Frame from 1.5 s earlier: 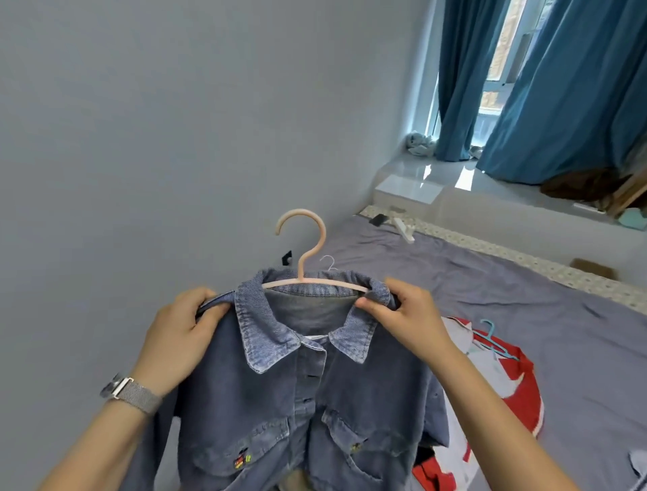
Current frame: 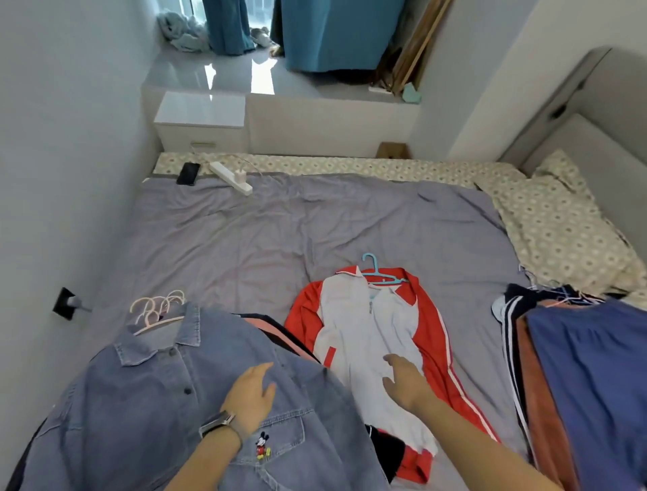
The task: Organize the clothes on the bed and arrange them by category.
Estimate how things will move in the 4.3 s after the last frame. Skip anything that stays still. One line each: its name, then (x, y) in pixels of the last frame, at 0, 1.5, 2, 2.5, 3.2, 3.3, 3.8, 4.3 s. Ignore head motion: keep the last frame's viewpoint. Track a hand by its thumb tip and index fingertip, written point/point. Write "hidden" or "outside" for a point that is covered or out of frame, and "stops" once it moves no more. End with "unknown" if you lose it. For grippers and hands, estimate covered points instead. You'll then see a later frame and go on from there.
red and white jacket on hanger: (372, 349) (367, 333) (436, 379) (582, 471) outside outside hidden hidden
left hand: (273, 380)/(269, 358) (362, 325)/(351, 317) (373, 357)/(367, 331) (494, 414)/(478, 356) outside unknown
right hand: (386, 379)/(387, 358) (396, 297)/(404, 306) (476, 332)/(495, 345) outside outside outside unknown

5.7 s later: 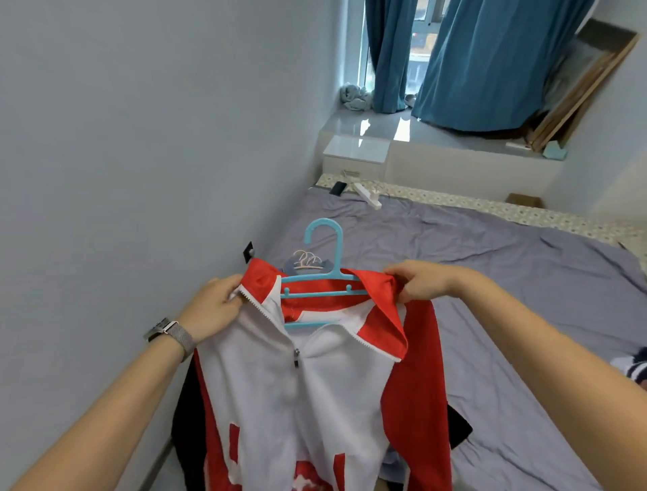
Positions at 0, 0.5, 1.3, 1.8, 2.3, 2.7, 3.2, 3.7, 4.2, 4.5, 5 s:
red and white jacket on hanger: (318, 385) (306, 349) (315, 347) stops
rust-orange pants on blue hanger: outside outside outside outside outside outside outside outside outside outside (643, 410)
left hand: (245, 293)/(257, 290) (276, 282)/(277, 283) (373, 326)/(376, 309) (489, 404)/(485, 369) outside outside outside outside outside outside outside
right hand: (401, 300)/(390, 294) (348, 335)/(343, 326) (433, 364)/(437, 354) (592, 475)/(604, 450) outside outside outside outside outside outside outside

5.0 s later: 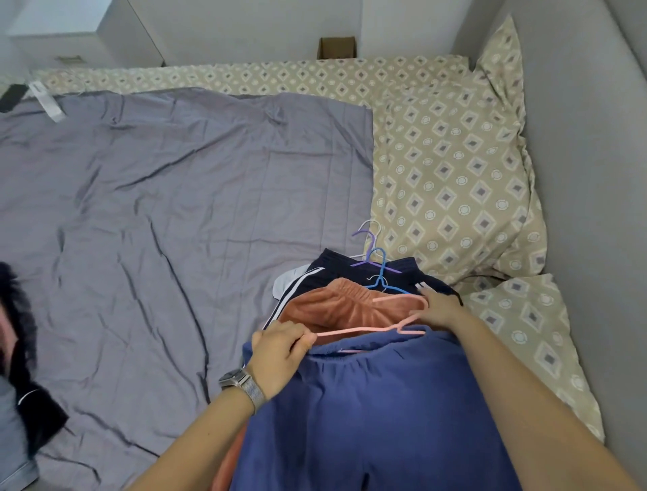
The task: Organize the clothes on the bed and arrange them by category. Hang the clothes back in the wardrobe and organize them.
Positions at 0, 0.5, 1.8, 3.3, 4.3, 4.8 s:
blue pants on pink hanger: (369, 420) (361, 441) hidden hidden hidden hidden
rust-orange pants on blue hanger: (344, 309) (310, 328) hidden hidden hidden hidden
left hand: (312, 336)/(308, 352) (278, 372)/(273, 372) unknown
right hand: (400, 314)/(415, 295) (383, 339)/(419, 355) unknown

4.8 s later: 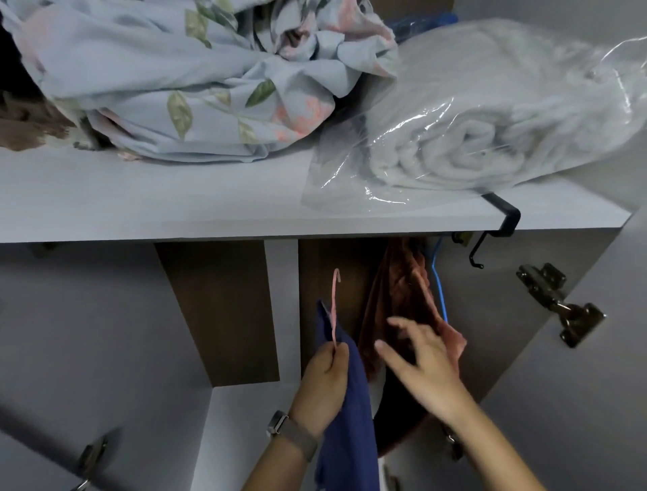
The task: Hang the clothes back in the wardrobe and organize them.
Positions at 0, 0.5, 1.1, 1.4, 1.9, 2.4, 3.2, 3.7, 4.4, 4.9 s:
blue pants on pink hanger: (349, 420) (389, 390) (394, 368) (401, 359) stops
left hand: (343, 341)/(352, 355) (361, 344)/(374, 339) (330, 380)/(336, 360) (341, 402)/(350, 383) outside unknown
right hand: (377, 348)/(384, 323) (431, 337)/(426, 333) (428, 328)/(430, 309) (436, 416)/(443, 409) outside unknown

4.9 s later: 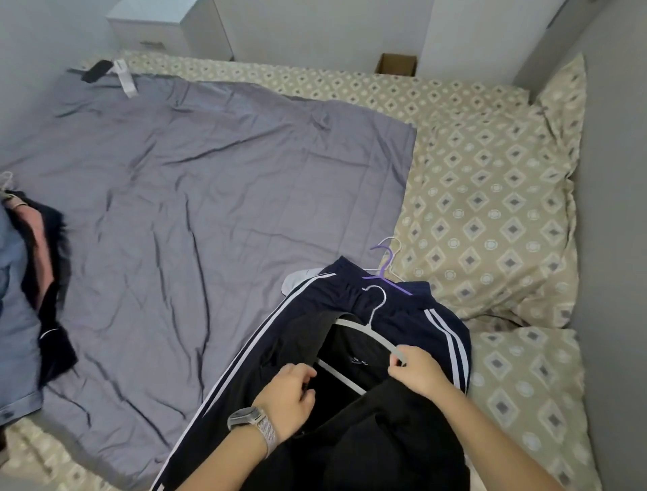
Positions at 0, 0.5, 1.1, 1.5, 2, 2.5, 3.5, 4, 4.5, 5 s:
black pants with yellow print: (364, 435) (357, 441) (361, 448) (347, 471) (351, 485) outside outside hidden hidden hidden
navy striped pants on purple hanger: (334, 304) (334, 304) (336, 330) (315, 353) (281, 368) outside hidden hidden hidden hidden
left hand: (313, 385)/(316, 365) (323, 366)/(308, 366) (325, 386)/(298, 388) (306, 430)/(270, 431) (277, 430)/(242, 439) outside unknown
right hand: (392, 371)/(395, 373) (388, 363)/(394, 366) (401, 316)/(408, 318) (420, 369)/(415, 332) (402, 385)/(384, 370) outside unknown

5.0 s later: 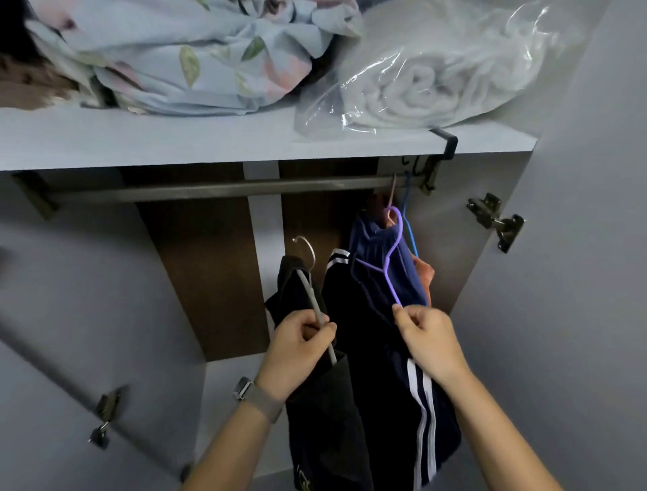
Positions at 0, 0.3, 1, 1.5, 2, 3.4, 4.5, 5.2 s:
black pants with yellow print: (323, 405) (335, 358) (308, 355) (345, 332) (356, 326) hidden hidden hidden
navy striped pants on purple hanger: (389, 370) (382, 312) (373, 225) (373, 225) (373, 225) hidden hidden hidden
left hand: (334, 321)/(335, 324) (331, 281)/(334, 286) (325, 270)/(327, 280) (308, 265)/(314, 254) (299, 266)/(306, 259) unknown
right hand: (394, 303)/(419, 330) (384, 232)/(392, 256) (316, 288)/(319, 290) (359, 246)/(360, 253) (362, 240)/(366, 244) unknown

